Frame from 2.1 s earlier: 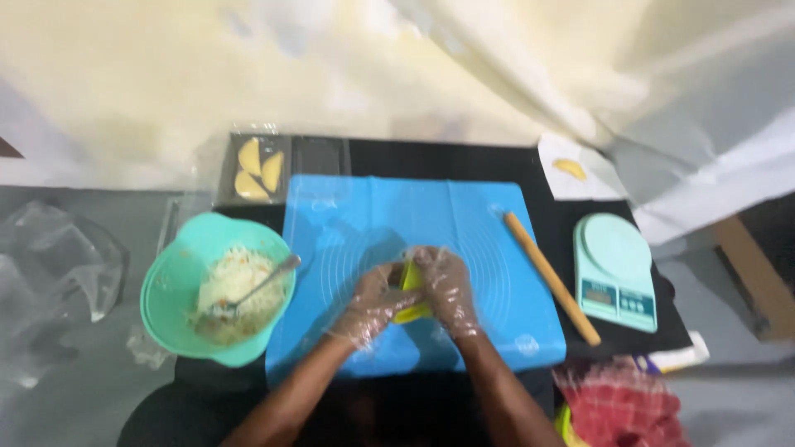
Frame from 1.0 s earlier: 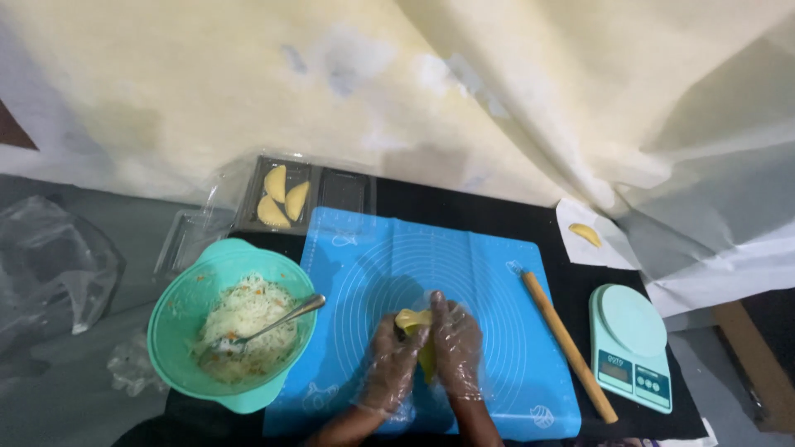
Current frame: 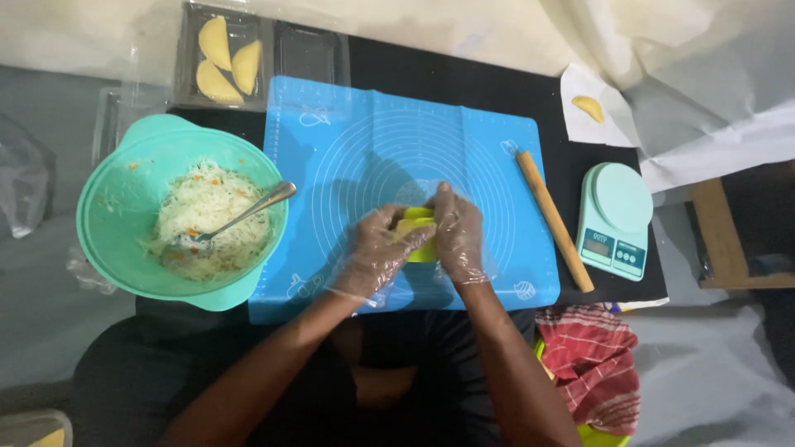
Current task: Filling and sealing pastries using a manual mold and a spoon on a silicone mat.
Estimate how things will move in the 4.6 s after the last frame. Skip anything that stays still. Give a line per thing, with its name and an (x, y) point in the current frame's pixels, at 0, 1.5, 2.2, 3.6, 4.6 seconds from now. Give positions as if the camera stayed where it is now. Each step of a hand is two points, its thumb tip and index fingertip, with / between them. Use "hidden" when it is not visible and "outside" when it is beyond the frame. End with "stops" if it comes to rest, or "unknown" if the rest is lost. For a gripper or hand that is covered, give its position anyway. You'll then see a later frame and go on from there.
yellow-green plastic pastry mold: (420, 238) (422, 224) (428, 228) (418, 217) (421, 222)
excess dough trimmings: (414, 226) (436, 194) (412, 201) (458, 217) (466, 229)
left hand: (433, 234)/(414, 216) (415, 214)/(400, 208) (430, 234)/(410, 214) (409, 208)/(412, 209) (417, 219)/(412, 206)
right hand: (441, 181)/(422, 209) (457, 185)/(449, 173) (471, 195)/(444, 209) (455, 224)/(469, 191) (475, 228)/(482, 229)

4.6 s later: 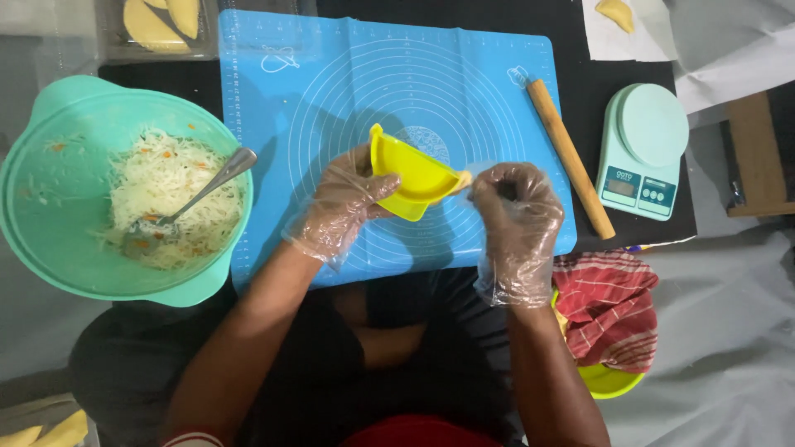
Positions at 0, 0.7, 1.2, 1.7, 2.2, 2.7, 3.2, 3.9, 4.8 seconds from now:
yellow-green plastic pastry mold: (411, 175) (414, 176) (409, 160) (411, 174) (405, 199) (403, 210) (398, 198) (396, 202) (395, 204)
excess dough trimmings: (462, 181) (462, 188) (416, 207) (422, 189) (423, 185) (424, 182) (425, 178) (423, 184) (435, 203)
left hand: (404, 173)/(400, 156) (404, 173)/(402, 163) (392, 158)/(401, 154) (406, 169)/(382, 137) (417, 177)/(398, 160) (420, 176)/(405, 172) (381, 159)/(384, 160) (385, 168)/(391, 165) (394, 195)/(404, 160)
right hand: (473, 180)/(481, 179) (480, 192)/(471, 190) (440, 225)/(451, 216) (409, 180)/(429, 161) (414, 153)/(410, 166) (427, 164)/(410, 179) (451, 180)/(446, 131) (430, 189)/(434, 169) (450, 199)/(458, 200)

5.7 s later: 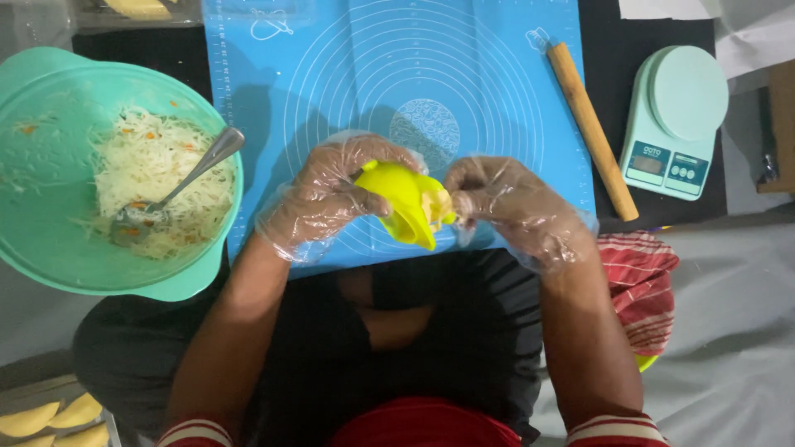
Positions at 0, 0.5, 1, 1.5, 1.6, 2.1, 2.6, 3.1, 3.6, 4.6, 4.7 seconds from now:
yellow-green plastic pastry mold: (402, 201) (402, 175) (408, 175) (419, 180) (426, 190) (444, 274) (468, 261) (487, 261) (414, 227) (405, 217) (400, 218)
excess dough trimmings: (439, 206) (447, 185) (436, 214) (477, 235) (489, 246) (529, 316) (601, 287) hidden hidden hidden hidden
left hand: (400, 202)/(413, 155) (392, 164)/(399, 127) (385, 141)/(393, 132) (384, 159)/(392, 156) (391, 173)/(397, 167) (448, 269)/(430, 249) (466, 249)/(450, 243) (484, 254)/(469, 247) (409, 218)/(396, 212) (383, 185)/(389, 164) (378, 178)/(378, 161)
right hand: (450, 200)/(443, 199) (450, 194)/(468, 187) (451, 174)/(447, 174) (485, 255)/(498, 218) (472, 276)/(495, 222) (495, 331)/(515, 312) (584, 277)/(586, 261) (596, 313)/(574, 327) (645, 353)/(660, 338) (407, 160)/(408, 190) (396, 161)/(402, 188)

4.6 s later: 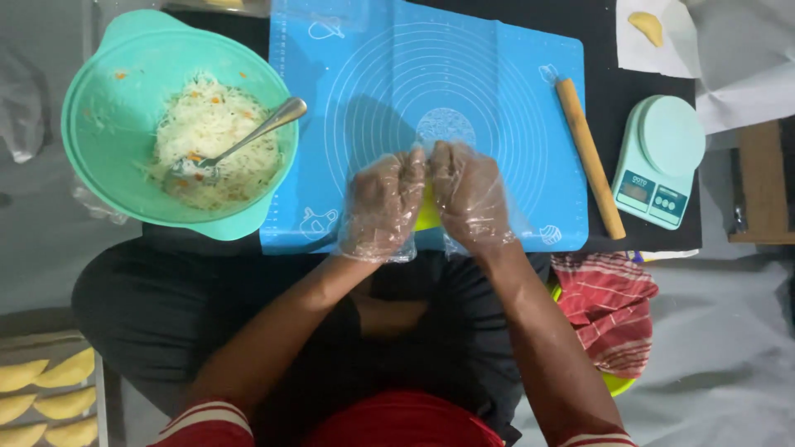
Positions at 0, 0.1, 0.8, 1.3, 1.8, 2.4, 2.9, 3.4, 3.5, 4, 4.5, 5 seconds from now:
yellow-green plastic pastry mold: (427, 204) (423, 204) (416, 193) (432, 198) (415, 192) (401, 158) (402, 171) (401, 165) (401, 163) (411, 178) (432, 177) (452, 170)
left hand: (410, 175)/(423, 153) (407, 167)/(412, 150) (406, 149)/(397, 148) (431, 161)/(423, 162) (402, 153)/(400, 172) (364, 124)/(380, 148) (396, 124)/(384, 144) (378, 118)/(380, 139) (370, 113)/(388, 139) (373, 125)/(401, 161) (439, 146)/(430, 154) (473, 189)/(443, 171)
right hand: (436, 153)/(432, 181) (427, 151)/(428, 178) (411, 134)/(424, 159) (441, 120)/(437, 148) (433, 116)/(415, 153) (420, 128)/(419, 141) (427, 112)/(411, 143) (443, 106)/(415, 122) (501, 102)/(461, 101) (430, 185)/(443, 156) (443, 172)/(475, 129) (506, 127)/(488, 143)

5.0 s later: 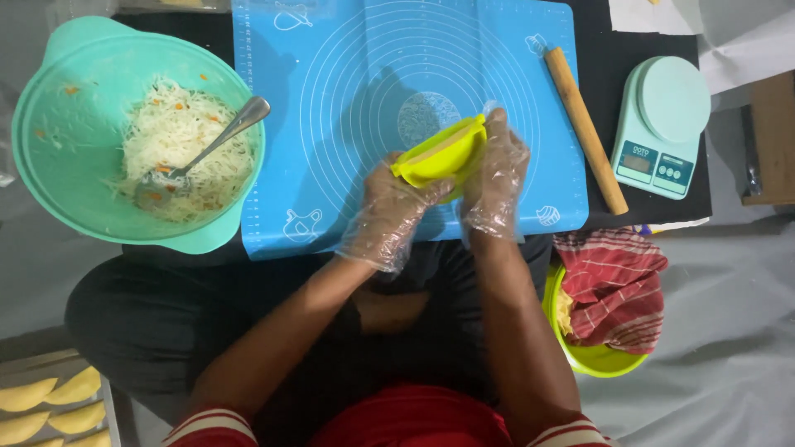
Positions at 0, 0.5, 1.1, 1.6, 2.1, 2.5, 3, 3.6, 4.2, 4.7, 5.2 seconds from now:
yellow-green plastic pastry mold: (441, 158) (441, 142) (412, 148) (411, 160) (413, 168) (404, 158) (434, 149) (431, 146) (425, 146) (409, 141) (401, 142)
half-moon filled pastry: hidden hidden hidden hidden hidden hidden (426, 169) (421, 168) (422, 174) (411, 58) outside
left hand: (463, 177)/(432, 159) (451, 176)/(414, 160) (411, 141)/(400, 125) (380, 139)/(416, 121) (383, 137)/(417, 142) (378, 133)/(405, 145) (388, 128)/(429, 142) (399, 135)/(426, 159) (413, 134)/(423, 155) (379, 120)/(405, 137) (380, 130)/(416, 138)
right hand: (493, 108)/(477, 126) (495, 107)/(479, 127) (441, 167)/(477, 106) (412, 198)/(423, 144) (406, 197)/(421, 155) (402, 189)/(417, 141) (475, 102)/(473, 92) (423, 165)/(427, 145) (412, 186)/(428, 159) (386, 61)/(409, 36) outside

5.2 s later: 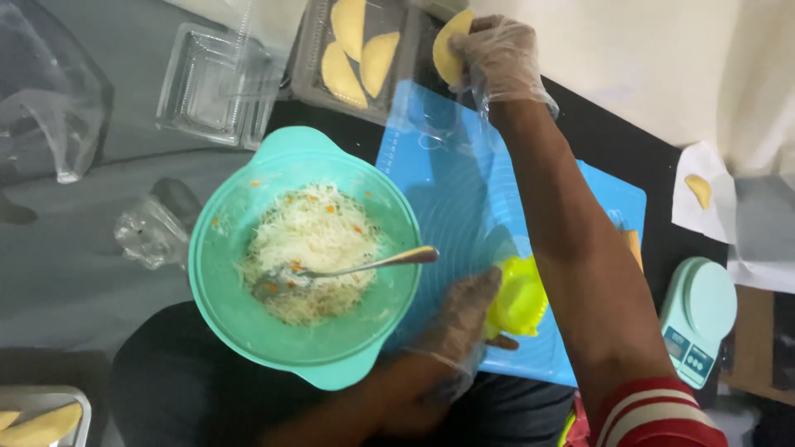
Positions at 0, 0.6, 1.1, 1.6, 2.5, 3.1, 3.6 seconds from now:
yellow-green plastic pastry mold: (517, 297) (512, 298) (510, 297) (517, 290) (502, 321) (518, 288) (529, 270)
half-moon filled pastry: (451, 47) (439, 56) (440, 59) (433, 62) (433, 62) (433, 62) hidden
left hand: (494, 273)/(510, 278) (497, 283)/(510, 280) (494, 278)/(508, 279) (493, 267)/(505, 270) (501, 309)/(466, 278) (486, 284)/(491, 259) (467, 261)/(485, 245)
right hand: (447, 40)/(461, 26) (434, 44)/(446, 38) (457, 43)/(466, 66) (511, 66)/(511, 41) (509, 302)/(513, 274) (542, 285)/(551, 267) (696, 404)/(693, 390)

